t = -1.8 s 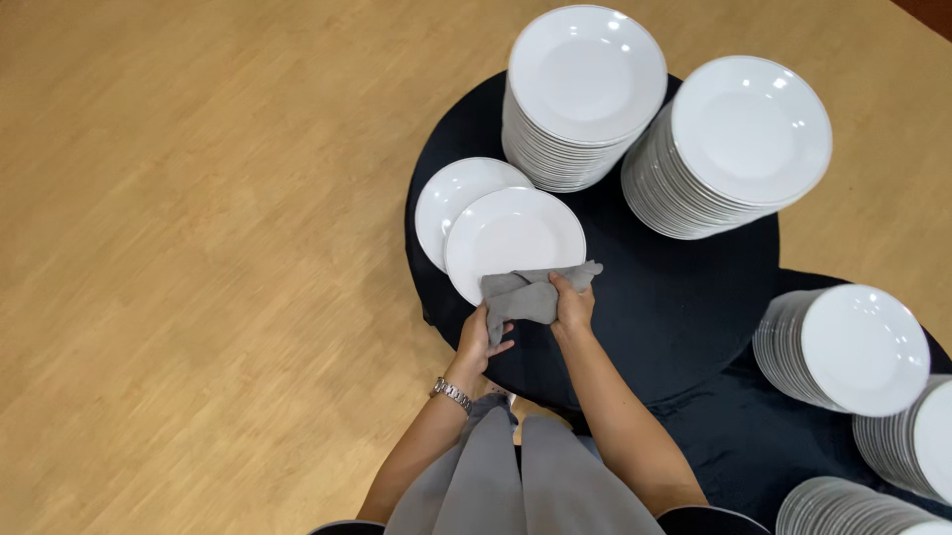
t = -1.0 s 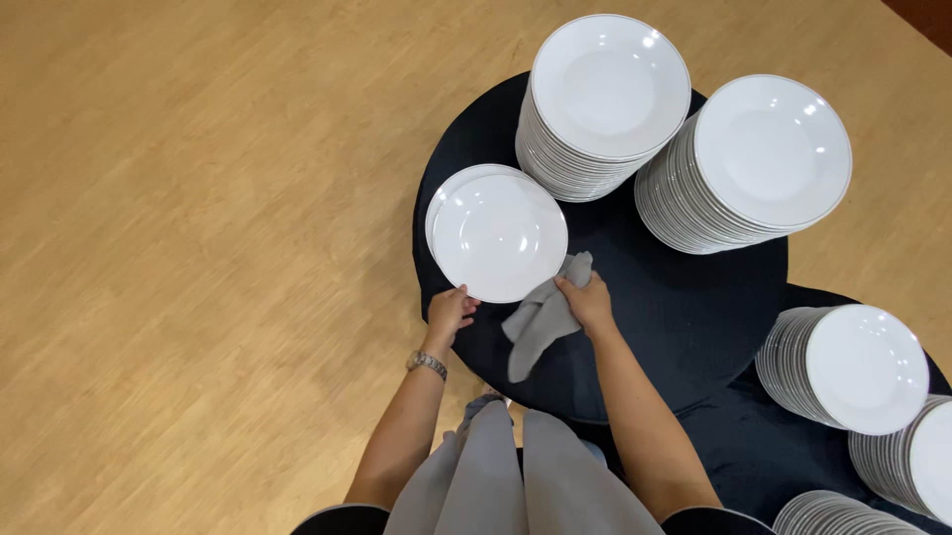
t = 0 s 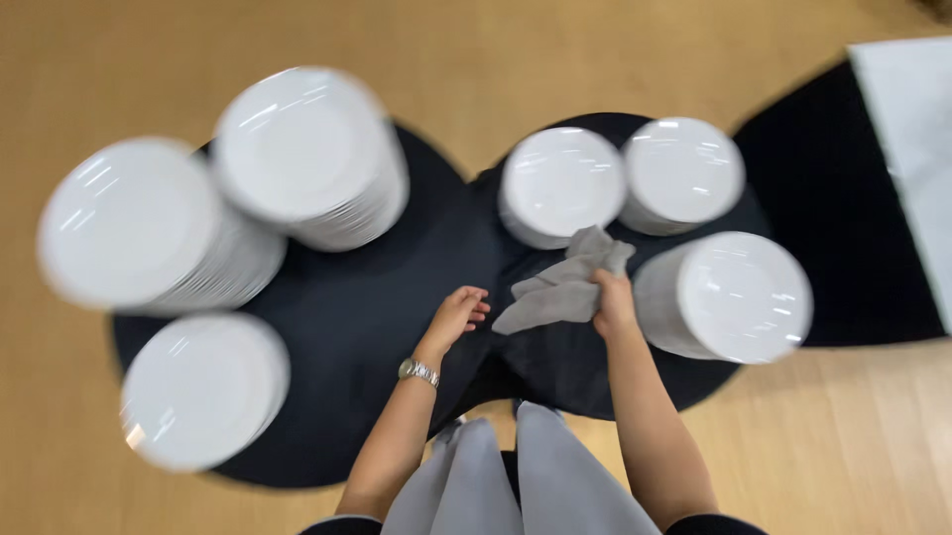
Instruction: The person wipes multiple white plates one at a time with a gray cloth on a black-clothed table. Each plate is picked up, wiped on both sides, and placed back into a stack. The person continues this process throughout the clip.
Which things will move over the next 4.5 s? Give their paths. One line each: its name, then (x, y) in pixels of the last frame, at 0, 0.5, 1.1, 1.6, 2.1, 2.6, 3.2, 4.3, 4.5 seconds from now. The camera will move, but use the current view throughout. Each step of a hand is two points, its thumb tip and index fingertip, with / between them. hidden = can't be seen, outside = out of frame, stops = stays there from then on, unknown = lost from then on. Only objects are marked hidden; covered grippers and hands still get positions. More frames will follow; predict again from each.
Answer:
gray cloth: (565, 287) (735, 323) (734, 319) (726, 324) (704, 255) (543, 210) (437, 300) (398, 350) (424, 331)
white plate: (684, 169) (684, 169) (673, 189) (684, 185) (692, 206) (537, 254) (357, 349) (320, 316) (332, 329)
left hand: (478, 295)/(487, 298) (619, 245)/(601, 257) (598, 235)/(597, 244) (614, 217)/(591, 209) (589, 217)/(594, 213) (462, 268)/(468, 249) (306, 355)/(315, 332) (304, 369)/(289, 355) (279, 375)/(277, 351)
right hand: (592, 275)/(595, 254) (771, 334)/(763, 317) (772, 328)/(762, 311) (766, 332)/(752, 316) (713, 239)/(749, 202) (521, 198)/(523, 151) (434, 326)/(414, 301) (390, 314)/(398, 288) (396, 295)/(391, 269)

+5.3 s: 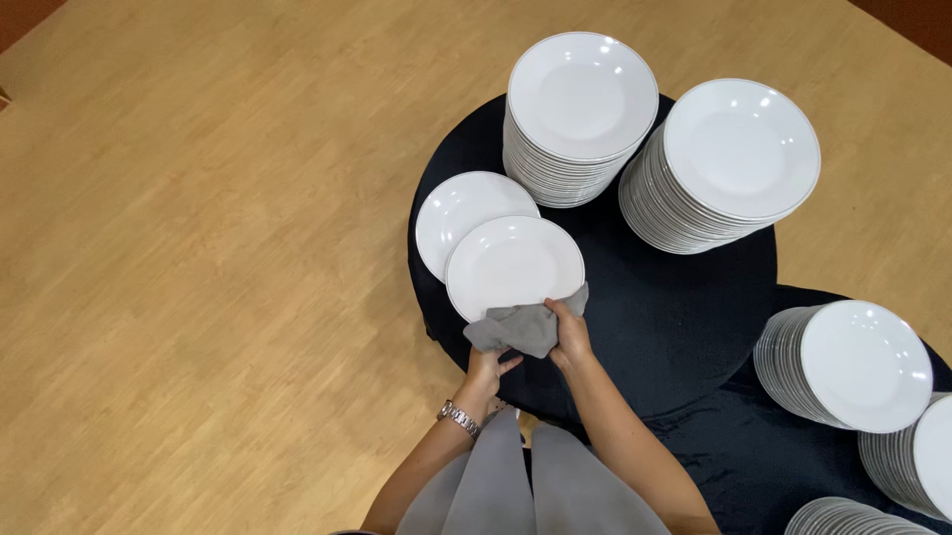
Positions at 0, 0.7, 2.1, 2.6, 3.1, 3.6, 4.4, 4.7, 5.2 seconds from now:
gray cloth: (522, 325) (524, 333) outside outside outside (926, 505) (814, 398) (780, 392) (621, 334)
white plate: (515, 275) (504, 262) (467, 217) stops
white plate: outside outside outside outside outside outside outside (831, 491) (632, 311)
left hand: (496, 332)/(502, 324) (484, 312)/(496, 322) (755, 463)/(743, 450) (788, 482)/(778, 455) (820, 478)/(817, 461) (851, 473)/(855, 461) (733, 401)/(742, 380) (658, 363)/(666, 337) (527, 292)/(515, 266)
right hand: (547, 298)/(543, 293) (544, 299)/(549, 304) outside outside outside (869, 511)/(909, 482) (780, 427)/(779, 388) (760, 377)/(753, 342) (647, 315)/(639, 304)

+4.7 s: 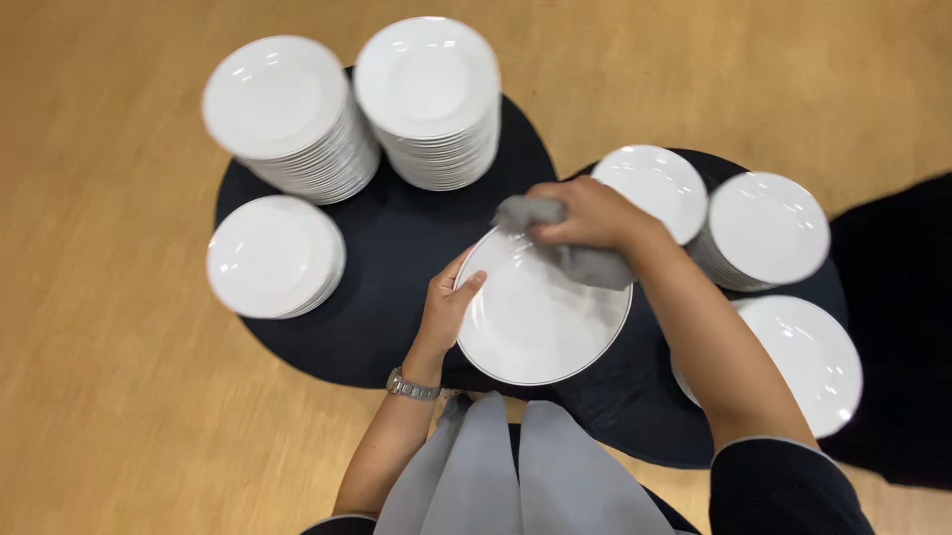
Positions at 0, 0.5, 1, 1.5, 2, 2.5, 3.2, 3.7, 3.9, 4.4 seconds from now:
gray cloth: (565, 241) (462, 268) (433, 245) (397, 274) (387, 273) (418, 286) (622, 310) (738, 419) (746, 418) (735, 384)
white plate: (541, 300) (351, 248) (319, 270) (294, 270) (287, 266) (258, 242) stops
white plate: (788, 366) (788, 366) (788, 366) (788, 366) (788, 366) (788, 366) (788, 366) (708, 317) (702, 318) (708, 296)
left hand: (482, 275)/(483, 249) (334, 281)/(320, 266) (316, 303)/(331, 291) (357, 313)/(365, 306) (375, 307)/(396, 304) (341, 311)/(364, 313) (538, 263)/(546, 268) (657, 304)/(634, 278) (644, 299)/(638, 267) (654, 277)/(657, 252)
right hand: (540, 238)/(528, 213) (467, 240)/(466, 234) (423, 225)/(425, 215) (391, 258)/(399, 244) (383, 258)/(396, 246) (419, 261)/(430, 254) (645, 308)/(653, 292) (768, 428)/(778, 417) (776, 428)/(787, 416) (774, 392)/(756, 382)

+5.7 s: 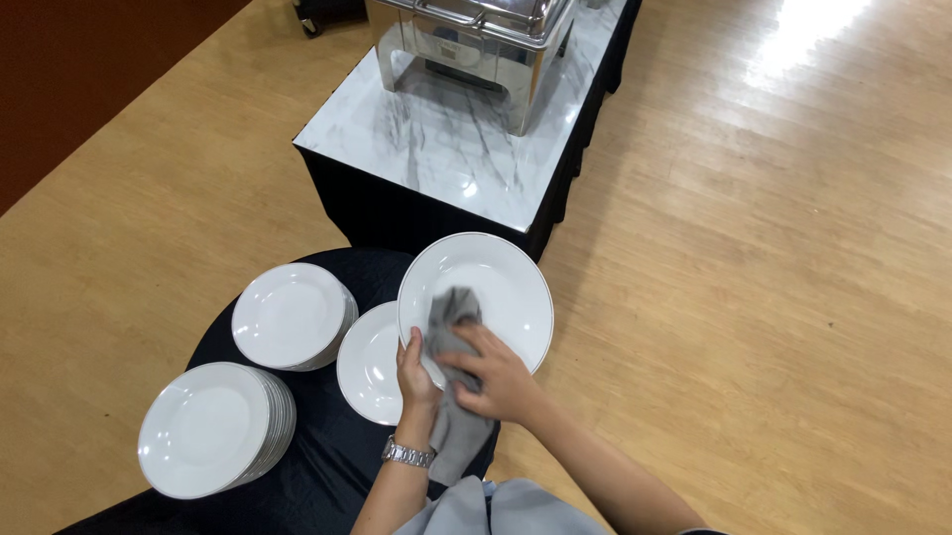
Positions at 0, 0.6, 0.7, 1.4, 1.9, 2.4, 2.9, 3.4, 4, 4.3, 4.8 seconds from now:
gray cloth: (457, 372) (420, 315) (424, 311) (371, 399) (331, 315) (364, 393) (248, 499) outside outside outside outside
white plate: (474, 314) (474, 334) (467, 339) (371, 348) (342, 431) (271, 506) outside outside outside outside outside
left hand: (412, 329)/(423, 313) (427, 339)/(435, 328) (417, 347)/(420, 326) (336, 371)/(339, 348) (338, 415)/(333, 389) (266, 482)/(259, 457) outside outside outside outside outside
right hand: (464, 387)/(444, 361) (449, 358)/(419, 352) (440, 324)/(409, 314) (411, 427)/(372, 417) (364, 304)/(309, 296) (325, 385)/(325, 371) (248, 470)/(242, 458) outside outside outside outside

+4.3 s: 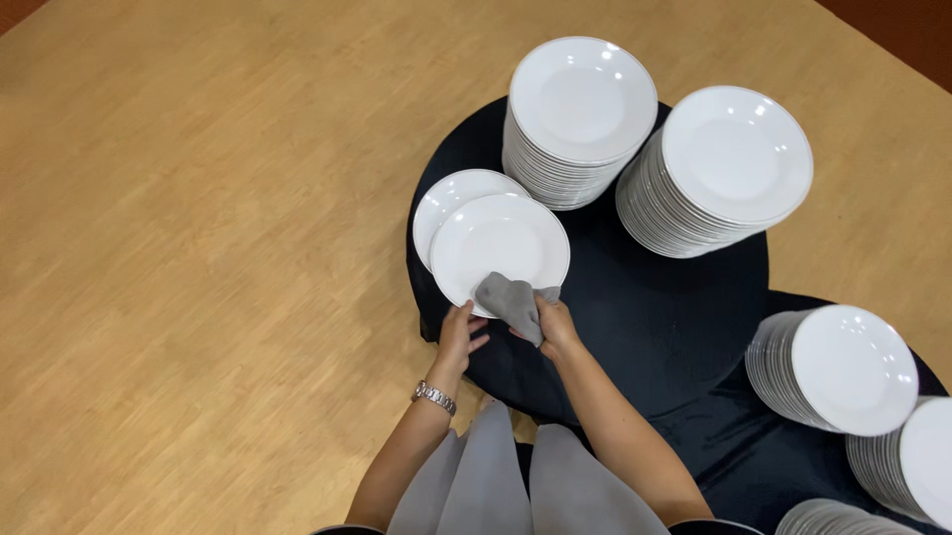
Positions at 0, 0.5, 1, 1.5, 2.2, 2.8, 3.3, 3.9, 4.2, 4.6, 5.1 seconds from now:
gray cloth: (510, 305) (500, 307) (572, 321) (607, 353) outside outside outside outside (825, 466) (705, 319) (726, 360)
white plate: (498, 256) (490, 249) (486, 239) (487, 224) stops
white plate: outside outside outside outside outside outside outside outside outside (817, 468) (703, 365)
left hand: (469, 302)/(477, 303) (460, 294)/(471, 310) (453, 288)/(466, 311) (492, 314)/(496, 356) (765, 485)/(756, 459) (767, 461)/(758, 445) (804, 511)/(830, 476) (824, 468)/(846, 444) (753, 368)/(759, 349) (673, 371)/(670, 366) (576, 302)/(577, 279)
right hand: (534, 293)/(524, 292) (521, 289)/(514, 297) (591, 307)/(584, 316) (631, 348)/(621, 345) outside outside outside (884, 504)/(946, 493) (808, 495)/(818, 482) (704, 366)/(697, 331) (700, 350)/(692, 322)

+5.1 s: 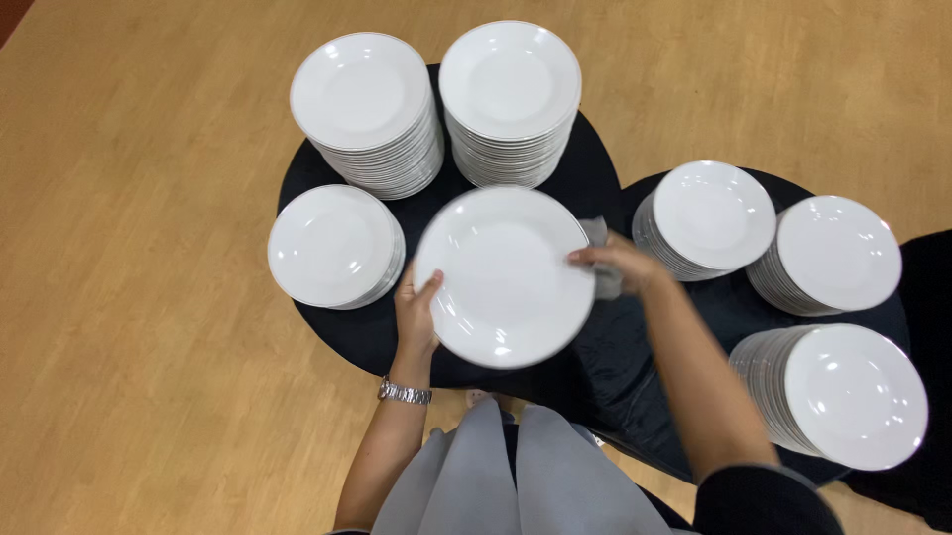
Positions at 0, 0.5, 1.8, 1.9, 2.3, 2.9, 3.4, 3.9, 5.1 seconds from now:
gray cloth: (601, 257) (542, 279) (458, 293) (462, 287) (481, 278) (533, 296) (790, 421) (836, 473) outside
white plate: (503, 276) (437, 222) (357, 257) (355, 258) (324, 244) (324, 244) hidden hidden hidden
white plate: (857, 397) (857, 397) (857, 397) (857, 397) (857, 397) (857, 397) (857, 397) (795, 348) (940, 413)
left hand: (441, 272)/(437, 251) (407, 275)/(409, 262) (409, 309)/(424, 314) (406, 309)/(419, 316) (385, 303)/(408, 307) (513, 273)/(537, 279) (712, 376)/(713, 368) (696, 323)/(681, 298) (794, 353)/(789, 333)
right hand: (571, 259)/(564, 238) (516, 255)/(514, 245) (434, 272)/(449, 271) (445, 269)/(459, 270) (475, 258)/(486, 262) (531, 295)/(542, 274) (809, 421)/(812, 420) (865, 480)/(861, 475) (929, 454)/outside

